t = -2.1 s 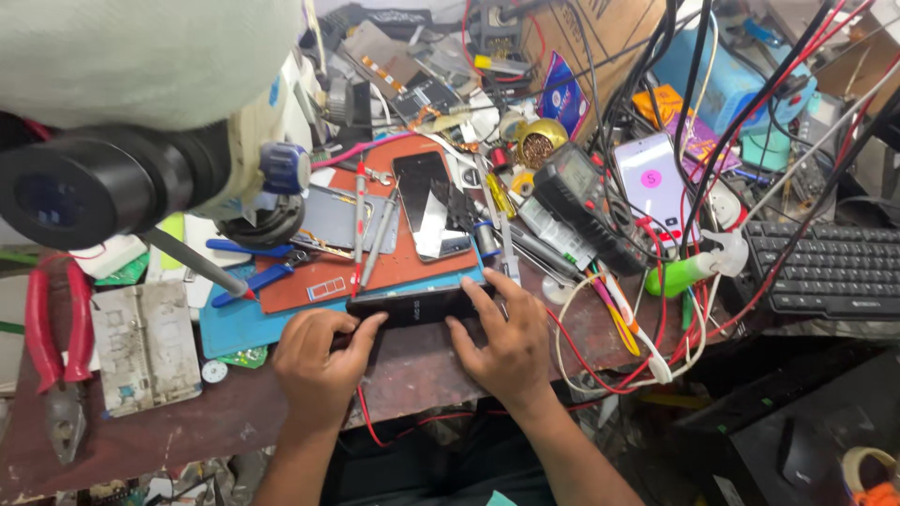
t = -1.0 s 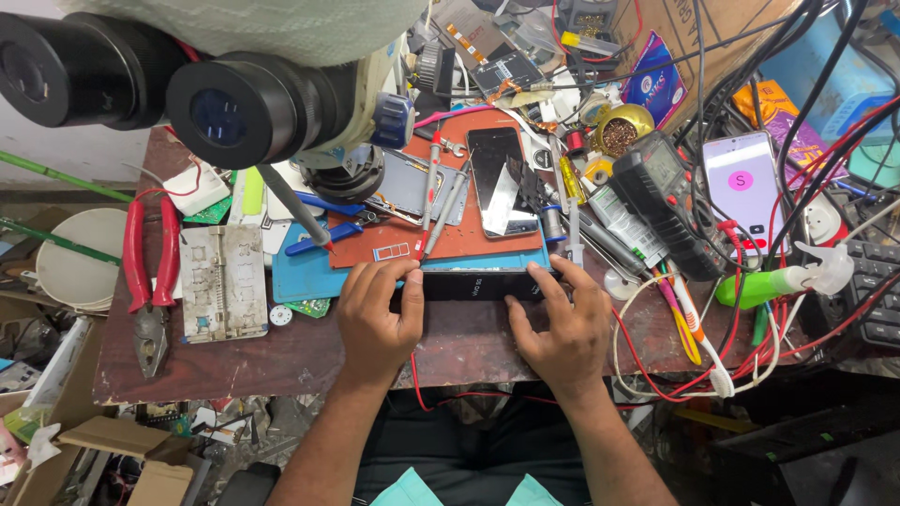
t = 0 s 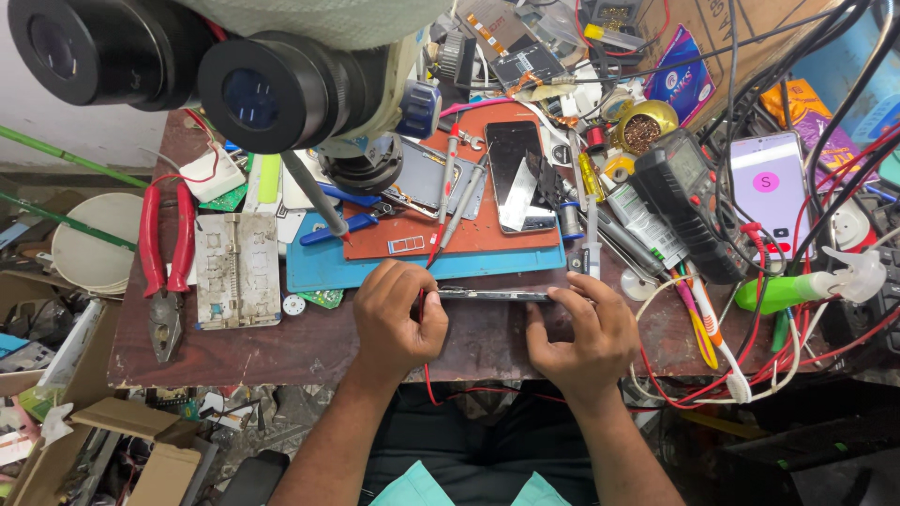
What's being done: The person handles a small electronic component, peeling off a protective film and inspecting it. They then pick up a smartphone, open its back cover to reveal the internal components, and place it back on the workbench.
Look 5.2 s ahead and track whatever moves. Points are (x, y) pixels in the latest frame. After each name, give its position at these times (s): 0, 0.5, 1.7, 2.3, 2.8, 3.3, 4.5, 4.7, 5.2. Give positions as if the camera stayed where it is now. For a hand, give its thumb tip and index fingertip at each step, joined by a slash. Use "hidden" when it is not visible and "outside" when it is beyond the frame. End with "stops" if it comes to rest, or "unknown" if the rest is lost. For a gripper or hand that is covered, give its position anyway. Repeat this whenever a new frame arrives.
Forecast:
black Vivo smartphone: (485, 295) (485, 296) (486, 291) (495, 293) (517, 292) (514, 289) (476, 284) (478, 285) (485, 283)
left hand: (430, 294)/(428, 295) (450, 300)/(439, 295) (480, 296)/(469, 290) (460, 281)/(446, 259) (463, 278)/(461, 260) (463, 277)/(460, 261) (444, 266)/(448, 267) stops
right hand: (538, 305)/(558, 292) (534, 306)/(556, 294) (534, 301)/(554, 288) (540, 310)/(573, 295) (878, 280)/(881, 269) (803, 264)/(803, 250) (521, 282)/(523, 273) (525, 286)/(526, 277) (550, 277)/(551, 271)

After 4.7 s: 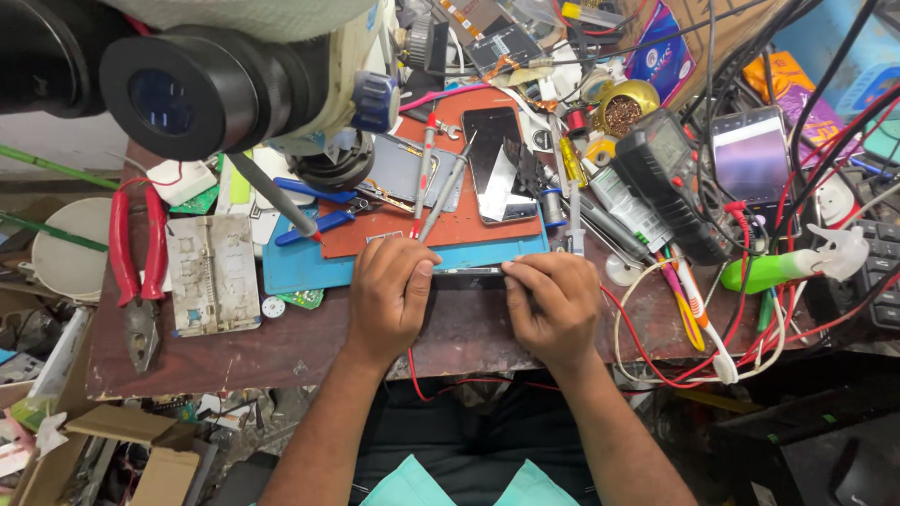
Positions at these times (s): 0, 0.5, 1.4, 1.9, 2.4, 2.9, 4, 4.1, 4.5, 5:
left hand: (428, 262)/(433, 262) (430, 260)/(432, 262) (419, 255)/(423, 236) (415, 259)/(427, 234) (416, 261)/(429, 233) (418, 260)/(429, 233) (419, 265)/(432, 238) (419, 263)/(432, 238) (415, 260)/(424, 234) (414, 261)/(423, 232)
right hand: (511, 275)/(511, 266) (536, 265)/(536, 259) (547, 253)/(540, 241) (531, 256)/(536, 239) (480, 257)/(505, 236) (471, 261)/(496, 234) (484, 293)/(500, 247) (473, 316)/(484, 259) (479, 311)/(494, 252) (483, 305)/(503, 241)

